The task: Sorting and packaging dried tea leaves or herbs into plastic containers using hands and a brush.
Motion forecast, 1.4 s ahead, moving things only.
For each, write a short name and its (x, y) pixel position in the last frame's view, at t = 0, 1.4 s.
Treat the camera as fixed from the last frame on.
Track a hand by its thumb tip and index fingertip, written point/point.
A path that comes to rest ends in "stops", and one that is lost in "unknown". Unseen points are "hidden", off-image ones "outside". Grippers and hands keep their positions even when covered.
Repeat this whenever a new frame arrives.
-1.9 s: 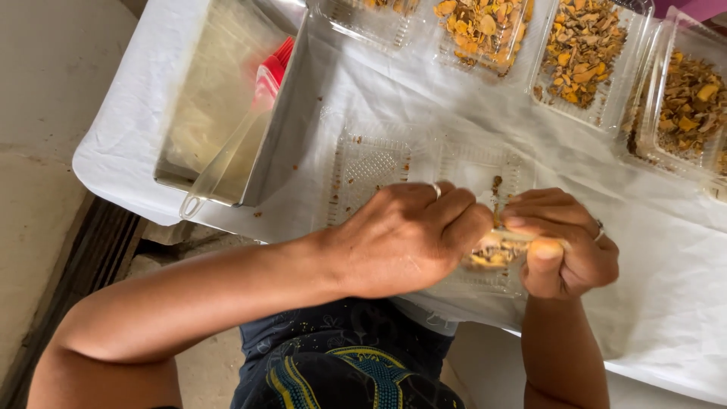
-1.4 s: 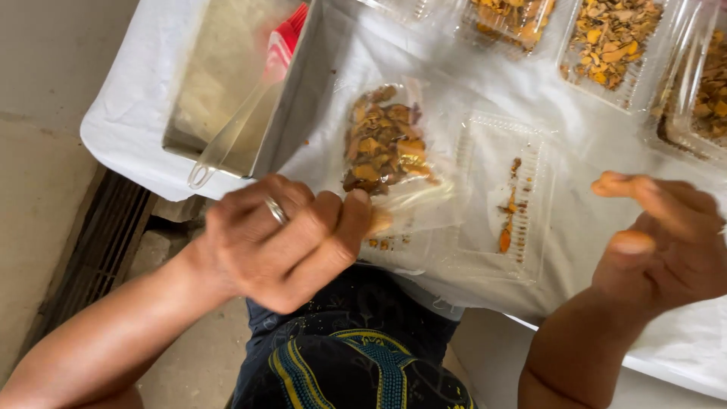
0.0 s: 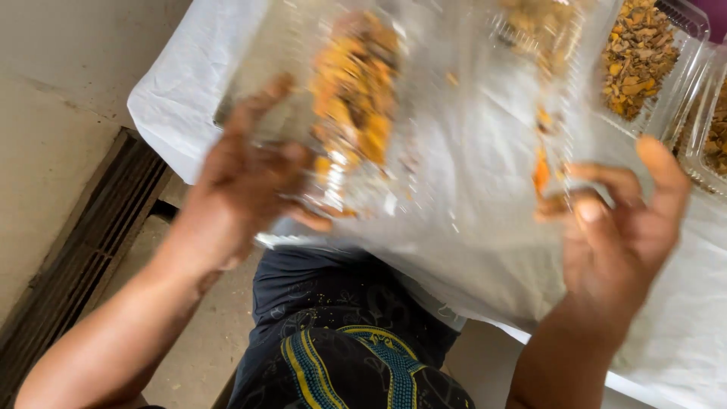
small clear bag of dried herbs: (354, 102) (99, 66)
clear clamshell container with herb crumbs: (437, 119) (122, 61)
left hand: (303, 164)/(294, 88) (121, 118)/(91, 81)
right hand: (582, 199)/(643, 145) (534, 235)/(536, 203)

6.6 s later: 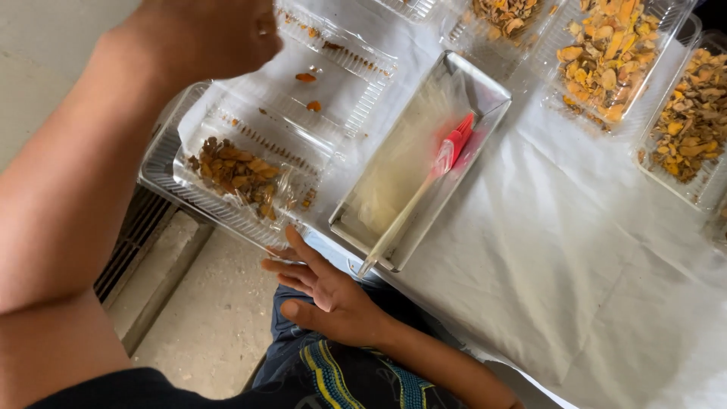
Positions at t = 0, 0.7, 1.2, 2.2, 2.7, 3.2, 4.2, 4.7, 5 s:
clear clamshell container filled with dried herbs: hidden outside outside (671, 263) (556, 251) (568, 249) stops
red silicone brush with clear handle: (423, 191) (423, 191) (423, 191) (423, 191) (423, 191) (423, 191) (401, 166) (417, 229) (551, 331)
left hand: (270, 43)/(251, 43) (321, 51)/outside outside (586, 247)/(579, 184) (466, 241)/(499, 221) (401, 197)/(400, 199) (373, 192)/(368, 192) (378, 335)/(410, 325) outside
right hand: (289, 304)/(291, 226) outside/(468, 365) outside outside (641, 367)/(655, 353) (655, 334)/(673, 324) (605, 321)/(615, 310) (619, 346)/(673, 341) (593, 339)/(614, 319)

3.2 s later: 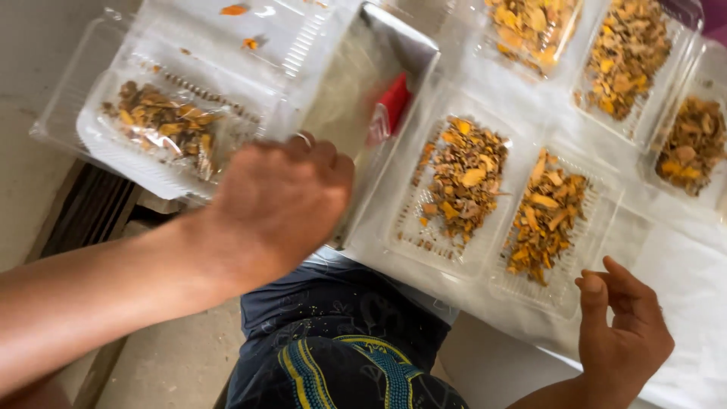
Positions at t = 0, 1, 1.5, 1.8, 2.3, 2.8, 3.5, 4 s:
red silicone brush with clear handle: (373, 142) (335, 138) (378, 206) (524, 293) (458, 285) (442, 248) (443, 248) (445, 242)
left hand: (322, 174)/(323, 177) (269, 172)/(263, 173) (308, 326)/(343, 309) (488, 406)/(506, 375) (467, 333)/(492, 295) (448, 287)/(464, 256) (445, 285)/(463, 253) (446, 283)/(462, 250)
right hand: (592, 274)/(609, 262) (547, 270)/(555, 257) (558, 292)/(604, 279) (530, 290)/(548, 268) (492, 290)/(511, 263) (559, 242)/(614, 200) (547, 229)/(586, 189) (548, 245)/(574, 211)

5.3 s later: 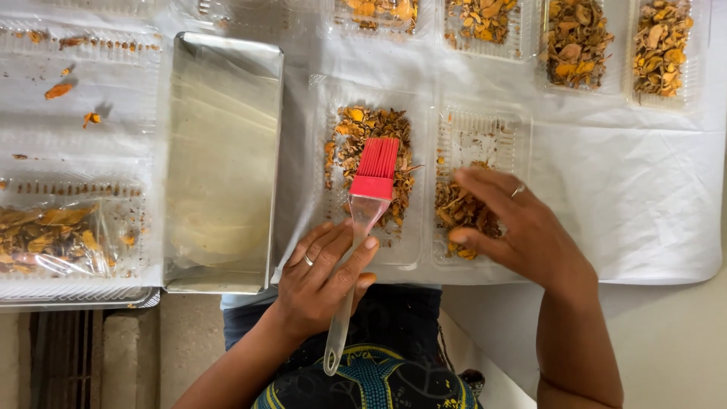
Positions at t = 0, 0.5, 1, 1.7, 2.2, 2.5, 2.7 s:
red silicone brush with clear handle: (358, 244) (360, 243) (357, 245) (353, 241) (352, 316) (234, 333) (407, 316)
left hand: (370, 278)/(374, 243) (377, 278)/(376, 241) (375, 277)/(374, 241) (369, 269)/(371, 237) (367, 364)/(362, 325) (279, 407)/(264, 364) (374, 373)/(392, 349)
right hand: (456, 236)/(458, 175) (451, 259)/(448, 194) (466, 210)/(472, 172) (459, 217)/(459, 171) (476, 218)/(477, 171) (475, 241)/(486, 204) (416, 288)/(416, 276)

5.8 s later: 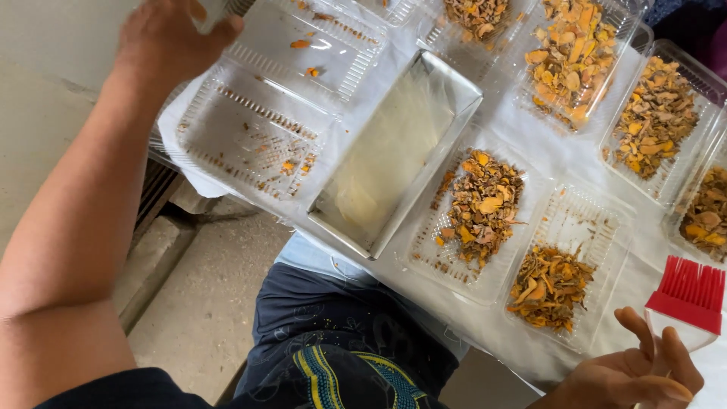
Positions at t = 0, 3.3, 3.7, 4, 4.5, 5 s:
red silicone brush with clear handle: (668, 352) (661, 366) outside outside (622, 397) (630, 393)
empty clear clamshell container: hidden hidden (673, 280) (691, 350) (676, 346) (676, 346)
right hand: (684, 395)/(670, 332) (682, 395)/(671, 341) outside outside outside/(623, 367) outside/(621, 357)

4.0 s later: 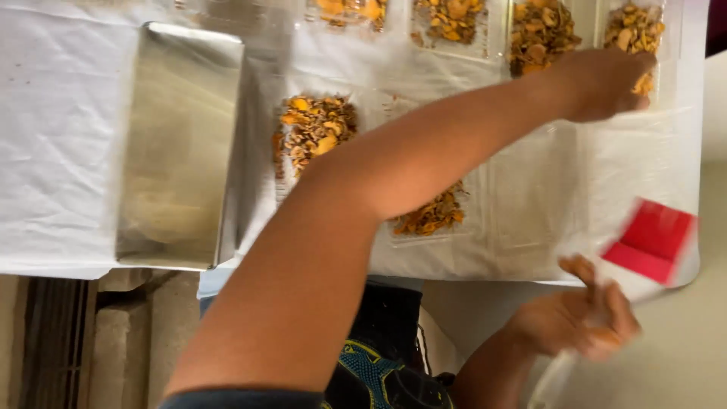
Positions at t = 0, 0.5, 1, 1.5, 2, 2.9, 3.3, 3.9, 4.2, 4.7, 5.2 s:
red silicone brush with clear handle: (602, 312) (519, 263) (522, 256) (532, 261) (426, 266) (362, 247) (356, 257) (412, 281) (372, 276) (360, 274) (401, 276)
empty clear clamshell container: (579, 182) (558, 188) stops
orange dried herb slice: hidden hidden hidden hidden hidden hidden (417, 211) (443, 193) (506, 194) hidden hidden
left hand: (644, 106)/(643, 79) (365, 256)/(371, 250) (357, 253)/(371, 250) (367, 263)/(390, 247) (456, 300)/(449, 244) (378, 258)/(369, 233) (372, 259)/(368, 238) (429, 287)/(420, 278) (388, 276)/(385, 266) (369, 278)/(369, 259) (415, 271)/(413, 265)
right hand: (600, 353)/(616, 293) (515, 282)/(515, 234) (517, 278)/(509, 227) (519, 266)/(526, 231) (468, 248)/(511, 216) (391, 240)/(411, 199) (413, 219)/(422, 210) (468, 188)/(449, 187) (528, 183)/(518, 182) (442, 210)/(445, 195) (462, 204)/(468, 206)

